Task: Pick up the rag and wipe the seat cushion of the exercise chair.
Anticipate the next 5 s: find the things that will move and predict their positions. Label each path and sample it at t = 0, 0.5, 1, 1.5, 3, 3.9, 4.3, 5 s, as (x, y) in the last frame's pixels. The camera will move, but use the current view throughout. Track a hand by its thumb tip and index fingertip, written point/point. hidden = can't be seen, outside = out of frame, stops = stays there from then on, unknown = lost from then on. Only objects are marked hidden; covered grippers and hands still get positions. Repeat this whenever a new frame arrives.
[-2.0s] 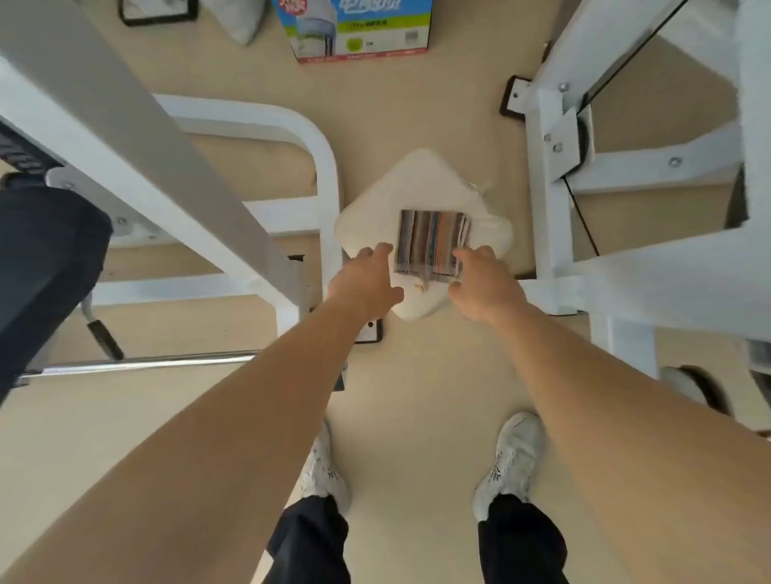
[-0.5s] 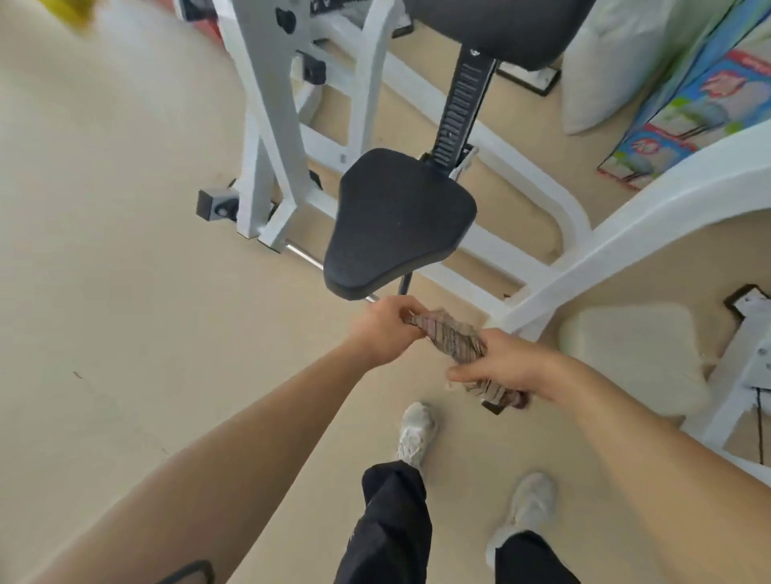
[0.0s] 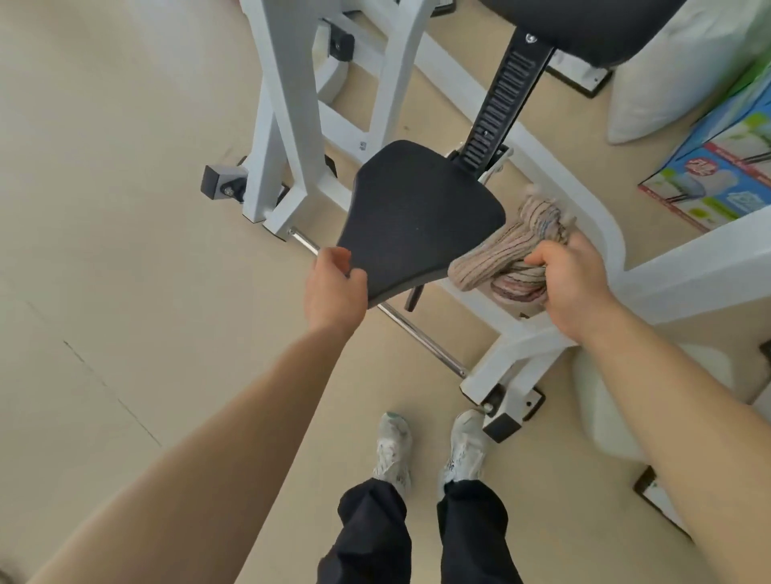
striped cloth rag: (518, 255) (442, 207) (422, 175) (357, 223) (370, 163) (387, 142) (395, 141) (481, 172)
left hand: (352, 271)/(346, 254) (339, 237)/(341, 233) (322, 226)/(333, 207) (316, 239)/(329, 226) (348, 186)/(358, 160) (324, 183)/(336, 170) (359, 165)/(370, 151) (436, 190)/(443, 173)
right hand: (531, 259)/(519, 234) (412, 238)/(412, 211) (392, 199)/(397, 177) (345, 274)/(332, 249) (357, 184)/(354, 174) (355, 153)/(359, 174) (375, 154)/(375, 148) (464, 179)/(473, 163)

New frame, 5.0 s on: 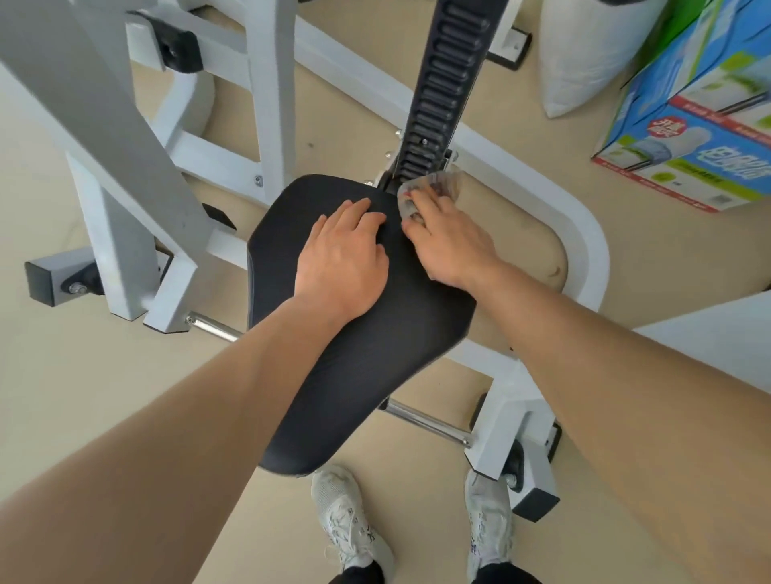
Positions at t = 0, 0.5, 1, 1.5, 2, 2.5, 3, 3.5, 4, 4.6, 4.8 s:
striped cloth rag: (430, 195) (471, 317) (447, 343) (416, 262) (350, 246) (280, 373) (302, 333) (315, 426) (346, 388) (382, 356) (384, 344)
left hand: (375, 242)/(378, 211) (375, 295)/(381, 264) (336, 338)/(354, 301) (259, 352)/(284, 314) (225, 372)/(259, 339) (222, 383)/(230, 365) (257, 281)/(274, 296) (305, 467)/(248, 435) (349, 415)/(310, 369) (375, 395)/(381, 335) (398, 388)/(401, 321)
right hand: (411, 213)/(415, 184) (421, 337)/(467, 304) (391, 356)/(446, 328) (374, 278)/(388, 234) (320, 290)/(319, 240) (262, 461)/(245, 425) (322, 378)/(307, 327) (345, 505)/(328, 454) (424, 434)/(407, 404) (418, 364)/(437, 324) (413, 333)/(438, 323)

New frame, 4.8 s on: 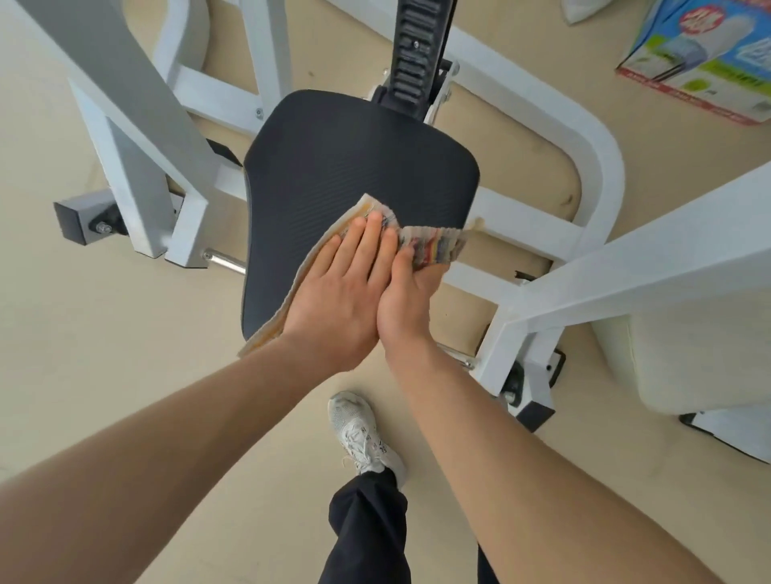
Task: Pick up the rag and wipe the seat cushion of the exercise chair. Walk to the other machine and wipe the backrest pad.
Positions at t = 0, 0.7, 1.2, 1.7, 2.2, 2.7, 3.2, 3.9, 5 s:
striped cloth rag: (373, 255) (400, 203) (327, 314) hidden hidden hidden hidden hidden hidden
left hand: (386, 293)/(388, 231) (428, 184)/(419, 126) (292, 336)/(284, 329) unknown
right hand: (401, 243)/(429, 239) (441, 135)/(450, 142) (308, 330)/(299, 305) unknown

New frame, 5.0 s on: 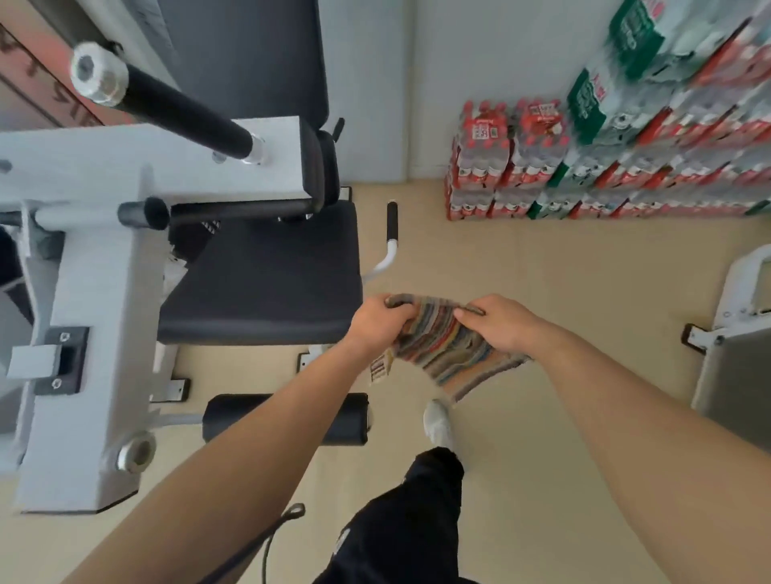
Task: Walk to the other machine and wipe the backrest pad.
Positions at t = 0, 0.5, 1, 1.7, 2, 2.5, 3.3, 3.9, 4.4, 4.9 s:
striped cloth rag: (446, 343) (435, 212) (399, 193) (257, 217) (294, 244) (235, 263) (228, 295) (316, 294) (273, 261) (236, 245)
left hand: (420, 307)/(415, 315) (405, 213)/(414, 213) (394, 208)/(387, 213) (282, 229)/(277, 238) (309, 239)/(294, 253) (234, 260)/(209, 267) (225, 296)/(197, 308) (328, 297)/(306, 315) (279, 261)/(255, 268) (232, 236)/(213, 239)
right hand: (455, 310)/(478, 334) (432, 200)/(453, 212) (413, 185)/(409, 181) (300, 206)/(291, 211) (319, 236)/(298, 234) (238, 256)/(219, 250) (229, 289)/(202, 290) (320, 288)/(297, 299) (276, 256)/(253, 249) (232, 233)/(220, 223)

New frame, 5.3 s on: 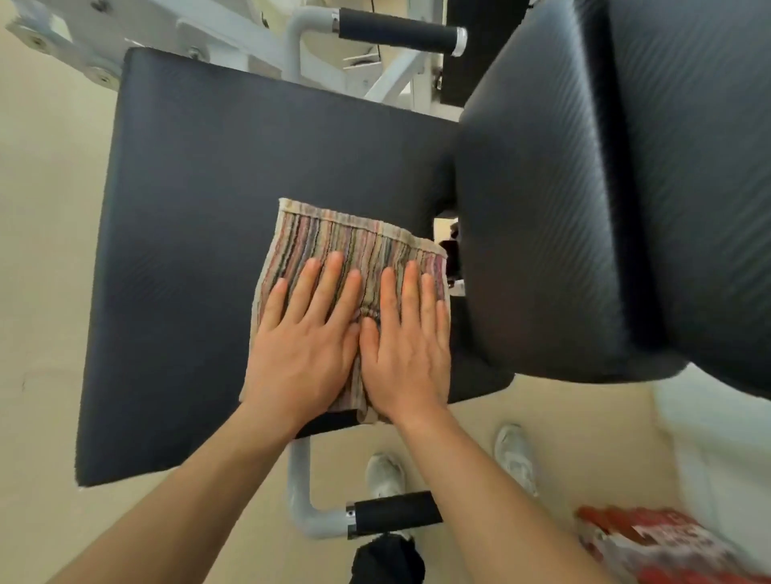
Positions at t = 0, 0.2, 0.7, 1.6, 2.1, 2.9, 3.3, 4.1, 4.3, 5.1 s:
striped cloth rag: (353, 307) (396, 343) (420, 360) (415, 361) (452, 338) (455, 332) (455, 336) (401, 209) (391, 185) (374, 303)
left hand: (353, 323)/(348, 273) (407, 373)/(408, 320) (417, 415)/(420, 358) (396, 395)/(416, 340) (461, 322)/(455, 295) (462, 309)/(440, 290) (457, 314)/(440, 288) (391, 211)/(394, 171) (368, 199)/(378, 168) (353, 356)/(353, 303)
right hand: (371, 318)/(394, 270) (423, 380)/(456, 338) (426, 400)/(484, 367) (423, 373)/(477, 377) (518, 328)/(495, 335) (507, 327)/(485, 332) (509, 328)/(485, 333) (371, 260)/(433, 244) (377, 204)/(444, 206) (360, 361)/(407, 319)

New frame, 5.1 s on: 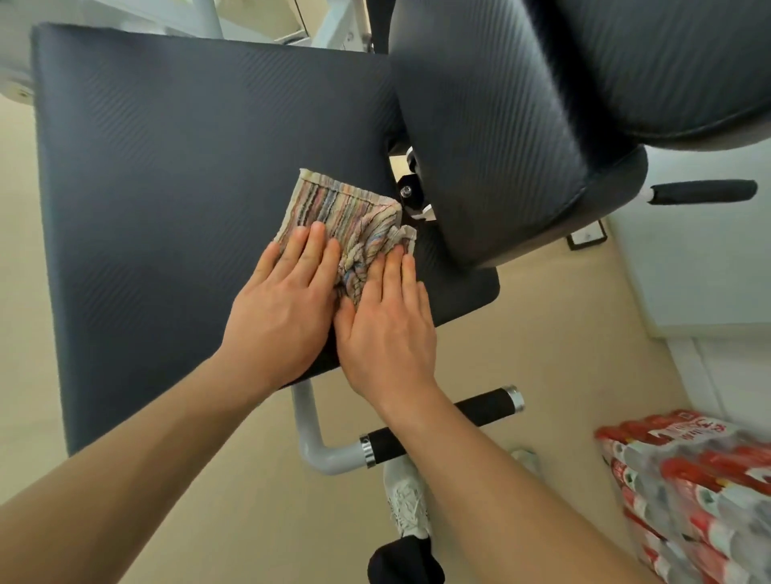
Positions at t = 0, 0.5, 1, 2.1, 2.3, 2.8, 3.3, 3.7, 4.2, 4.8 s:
striped cloth rag: (349, 235) (450, 289) (373, 307) (344, 317) (296, 356) (158, 412) (131, 393) (129, 395) (119, 387) (99, 398)
left hand: (338, 290)/(329, 241) (434, 328)/(439, 270) (329, 365)/(353, 306) (286, 379)/(307, 318) (222, 416)/(239, 356) (111, 446)/(76, 401) (79, 433)/(65, 369) (103, 440)/(64, 391) (153, 423)/(73, 382) (83, 439)/(70, 385)
right hand: (347, 294)/(386, 247) (477, 320)/(466, 317) (398, 306)/(389, 310) (344, 324)/(364, 324) (277, 338)/(354, 343) (174, 467)/(217, 413) (129, 435)/(100, 348) (165, 422)/(110, 362) (129, 443)/(24, 393) (103, 452)/(66, 368)

